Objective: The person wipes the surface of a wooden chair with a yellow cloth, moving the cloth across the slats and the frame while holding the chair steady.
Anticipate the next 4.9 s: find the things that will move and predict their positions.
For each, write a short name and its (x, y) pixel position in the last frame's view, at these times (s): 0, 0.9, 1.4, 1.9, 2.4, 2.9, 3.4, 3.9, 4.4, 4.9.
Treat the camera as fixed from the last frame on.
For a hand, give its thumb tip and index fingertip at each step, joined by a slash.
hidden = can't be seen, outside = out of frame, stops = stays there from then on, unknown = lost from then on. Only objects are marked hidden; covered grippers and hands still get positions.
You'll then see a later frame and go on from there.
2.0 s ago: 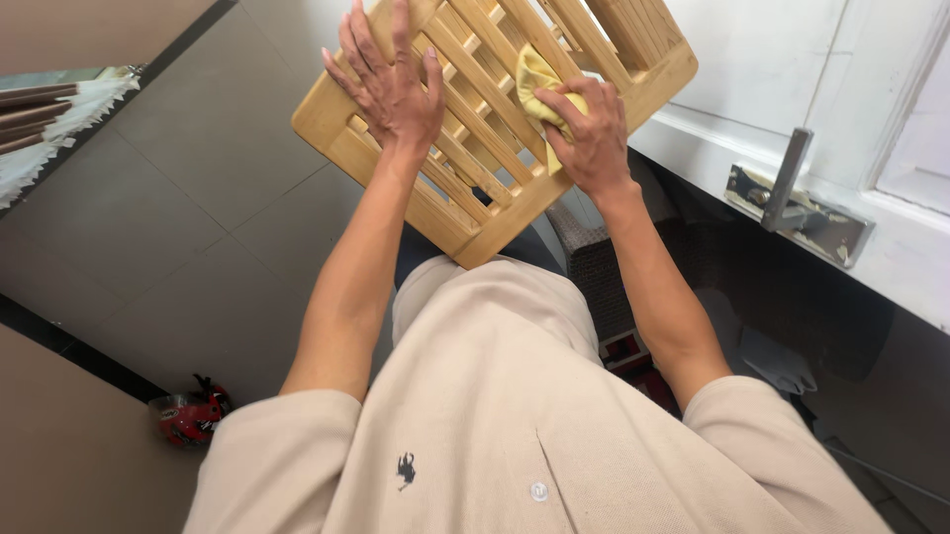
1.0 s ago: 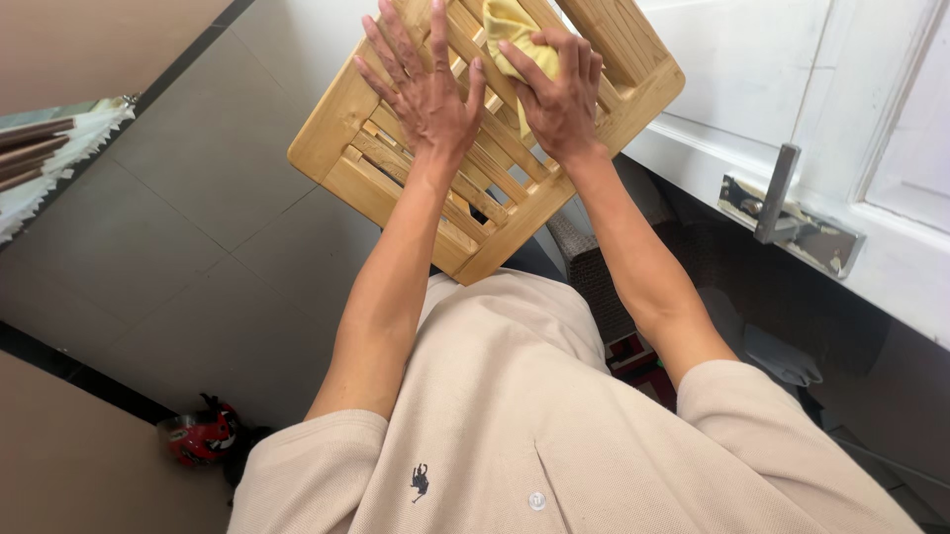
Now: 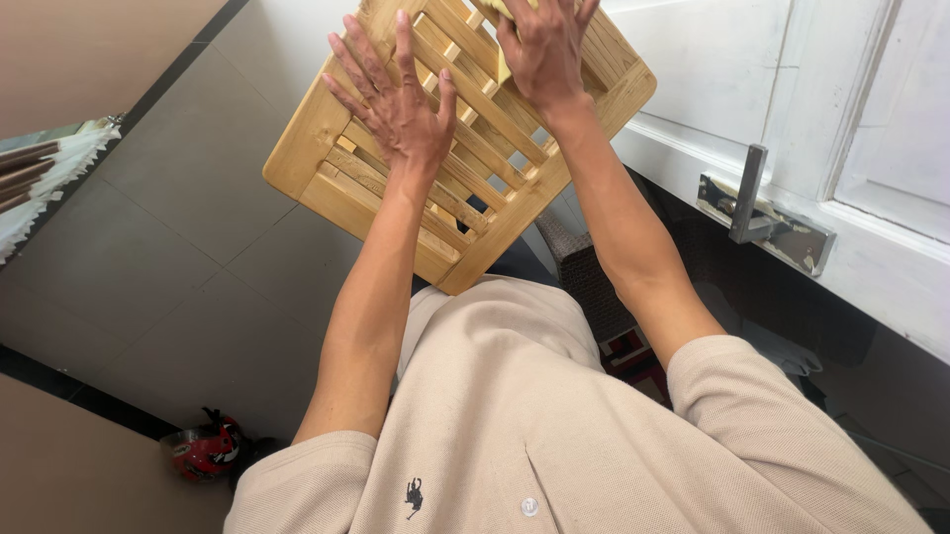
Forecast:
yellow cloth: (500, 30) (615, 61) (585, 56) (556, 51) (526, 46) (560, 125) (446, 27) (403, 21) (501, 120) (502, 170)
left hand: (445, 70)/(398, 17) (445, 69)/(403, 17) (446, 68)/(398, 10) (446, 68)/(402, 10) (445, 67)/(402, 12) (446, 67)/(404, 14) (435, 63)/(390, 11) (407, 71)/(377, 22) (409, 66)/(372, 20) (419, 89)/(377, 31)
right hand: (505, 18)/outside (595, 65)/(619, 30) unknown

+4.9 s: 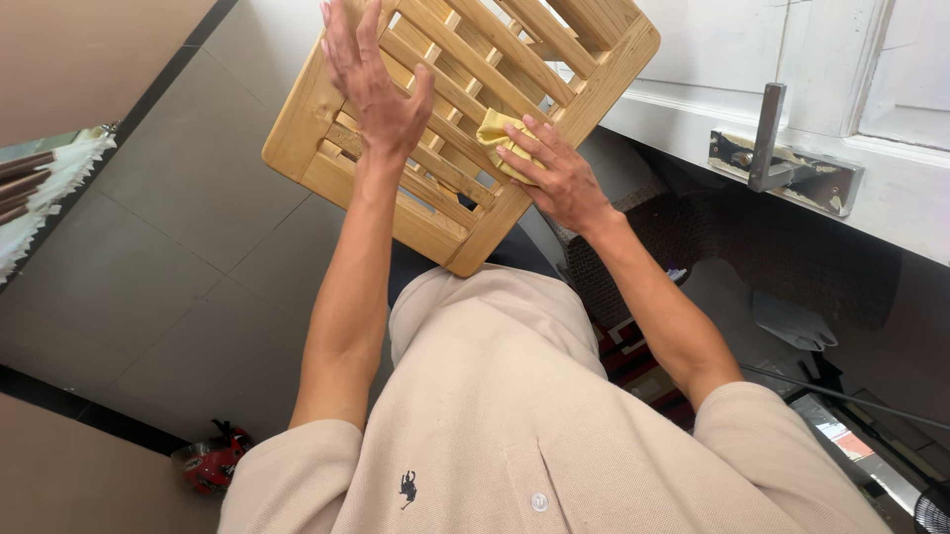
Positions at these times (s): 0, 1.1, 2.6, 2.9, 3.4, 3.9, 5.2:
yellow cloth: (506, 144) hidden (506, 163) (534, 178) (494, 206) (419, 170) (499, 257)
left hand: (417, 66)/(372, 5) (353, 87)/(321, 33) (380, 71)/(339, 30) (393, 83)/(347, 26) (369, 142)/(338, 46) (370, 128)/(343, 42) (509, 200)/(528, 148)

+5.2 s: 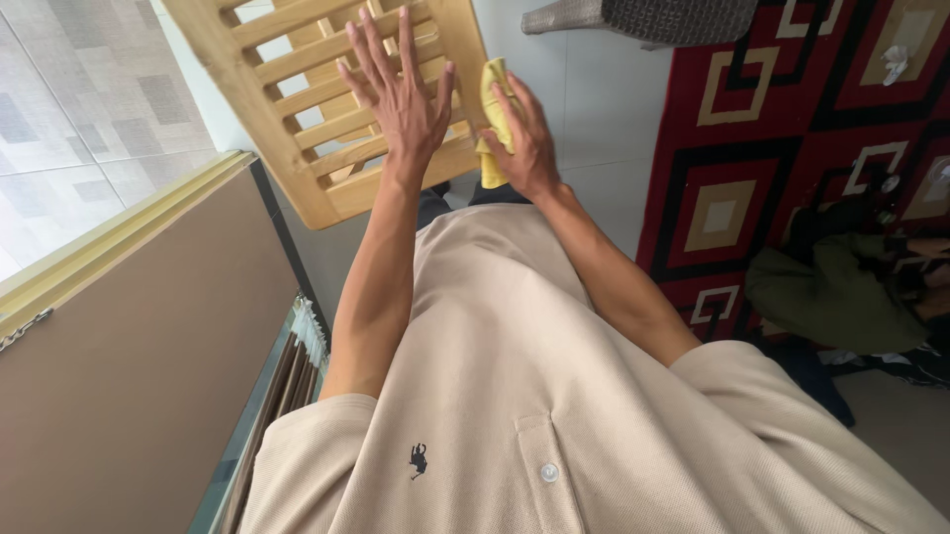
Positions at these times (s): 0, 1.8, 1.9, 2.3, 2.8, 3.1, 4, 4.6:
yellow cloth: (496, 119) hidden hidden (462, 48) (480, 130) (454, 39) outside outside
left hand: (447, 70)/(399, 16) (420, 53)/(401, 6) (421, 51)/(401, 4) (421, 55)/(401, 8) (420, 53)/(400, 4) (421, 55)/(400, 5) (410, 55)/(391, 4) (410, 62)/(391, 10)

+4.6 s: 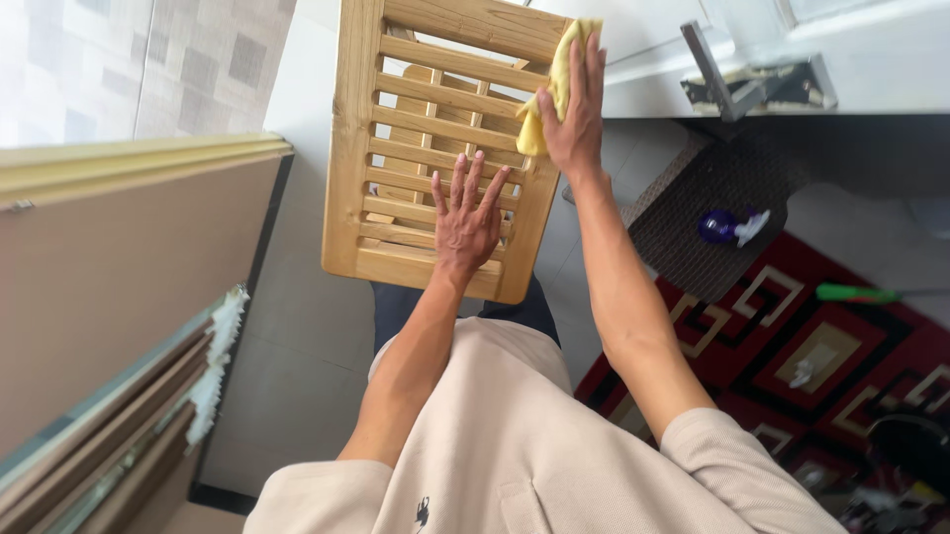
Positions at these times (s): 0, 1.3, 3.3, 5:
yellow cloth: (557, 82) (368, 237) hidden (336, 119)
left hand: (493, 201)/(504, 165) (321, 156)/(311, 119) (312, 149)/(319, 123) (319, 150)/(323, 126)
right hand: (541, 88)/(579, 41) (354, 241)/(381, 208) unknown

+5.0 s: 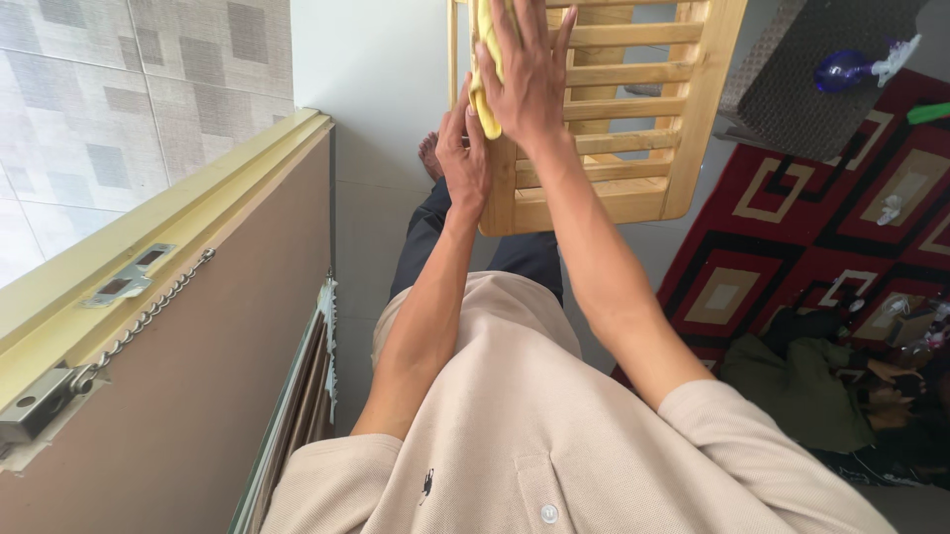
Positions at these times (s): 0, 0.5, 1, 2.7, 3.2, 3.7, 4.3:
yellow cloth: (488, 67) (494, 69) (500, 72) hidden hidden (560, 42) (590, 185)
left hand: (471, 110)/(465, 80) (472, 106)/(467, 74) (474, 105)/(467, 75) (516, 103)/(500, 53) (536, 104)/(526, 52) stops

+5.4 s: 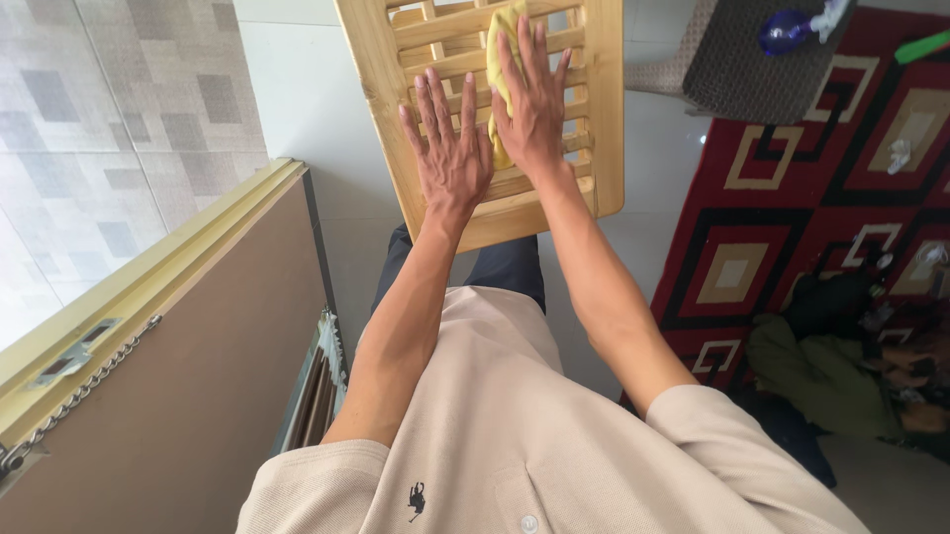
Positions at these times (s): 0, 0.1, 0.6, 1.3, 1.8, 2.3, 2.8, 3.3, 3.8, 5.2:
yellow cloth: (505, 71) (497, 61) (512, 55) (533, 48) (558, 142) (570, 215) (597, 170) (585, 9) outside (605, 194)
left hand: (481, 126)/(465, 76) (482, 125)/(467, 75) (484, 125)/(478, 72) (486, 120)/(481, 71) (487, 124)/(484, 75) (493, 122)/(471, 65) (543, 107)/(513, 54) (546, 105)/(509, 54) (532, 98)/(512, 49) (531, 104)/(515, 56)
right hand: (499, 91)/(505, 33) (492, 62)/(498, 1) unknown

